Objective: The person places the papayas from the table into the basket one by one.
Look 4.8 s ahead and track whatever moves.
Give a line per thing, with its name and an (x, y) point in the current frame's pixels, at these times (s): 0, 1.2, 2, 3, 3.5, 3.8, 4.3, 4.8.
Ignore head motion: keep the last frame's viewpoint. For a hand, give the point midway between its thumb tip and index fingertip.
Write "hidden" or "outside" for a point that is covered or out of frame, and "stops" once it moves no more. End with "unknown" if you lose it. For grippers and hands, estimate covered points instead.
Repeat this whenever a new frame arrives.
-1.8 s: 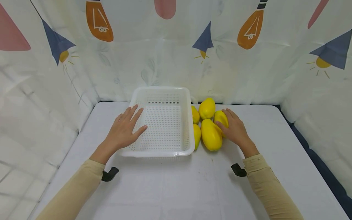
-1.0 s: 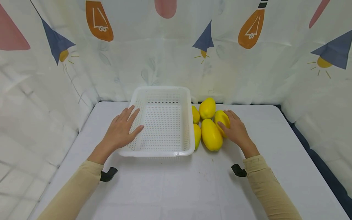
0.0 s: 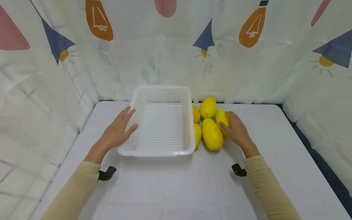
left hand: (129, 118) (124, 115) (120, 116) (121, 118) stops

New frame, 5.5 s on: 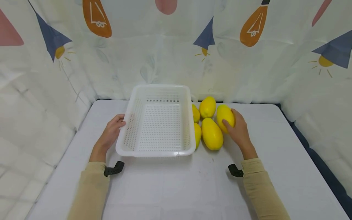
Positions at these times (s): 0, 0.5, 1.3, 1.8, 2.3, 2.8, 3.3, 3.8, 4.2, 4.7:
yellow papaya: (225, 118) (224, 115) (216, 113) (208, 110) (200, 111) (196, 112) (192, 113) (188, 114) (186, 116) (183, 117)
right hand: (224, 114) (223, 111) (214, 108) (206, 108) (197, 108) (192, 109) (188, 110) (184, 112) (182, 113) (179, 114)

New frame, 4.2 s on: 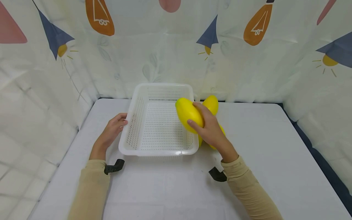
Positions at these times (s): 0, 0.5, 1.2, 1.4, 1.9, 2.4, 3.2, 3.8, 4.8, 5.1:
yellow papaya: (189, 115) (187, 116) (183, 118) (182, 119) (179, 120) (177, 122) (173, 125) (170, 128) (166, 133) (165, 134)
right hand: (185, 112) (182, 113) (179, 115) (178, 116) (174, 118) (171, 119) (166, 123) (163, 127) (157, 132) (155, 134)

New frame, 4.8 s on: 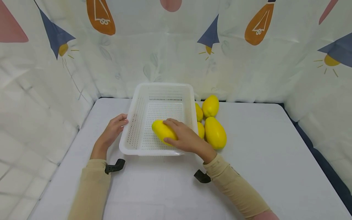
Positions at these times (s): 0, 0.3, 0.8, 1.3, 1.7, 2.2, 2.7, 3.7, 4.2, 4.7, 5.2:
yellow papaya: (166, 133) (165, 134) (165, 136) stops
right hand: (157, 132) (156, 133) (155, 135) (154, 137) (154, 139) (154, 138) (156, 134) (161, 130) (164, 128) (169, 125) (172, 124)

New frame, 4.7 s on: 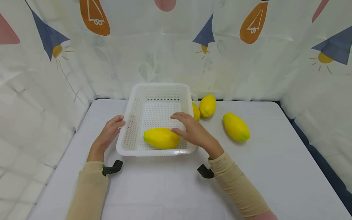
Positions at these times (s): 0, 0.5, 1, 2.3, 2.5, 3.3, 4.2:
right hand: (166, 125) (169, 124) (172, 122) (183, 119) (184, 118) (187, 118) (192, 116)

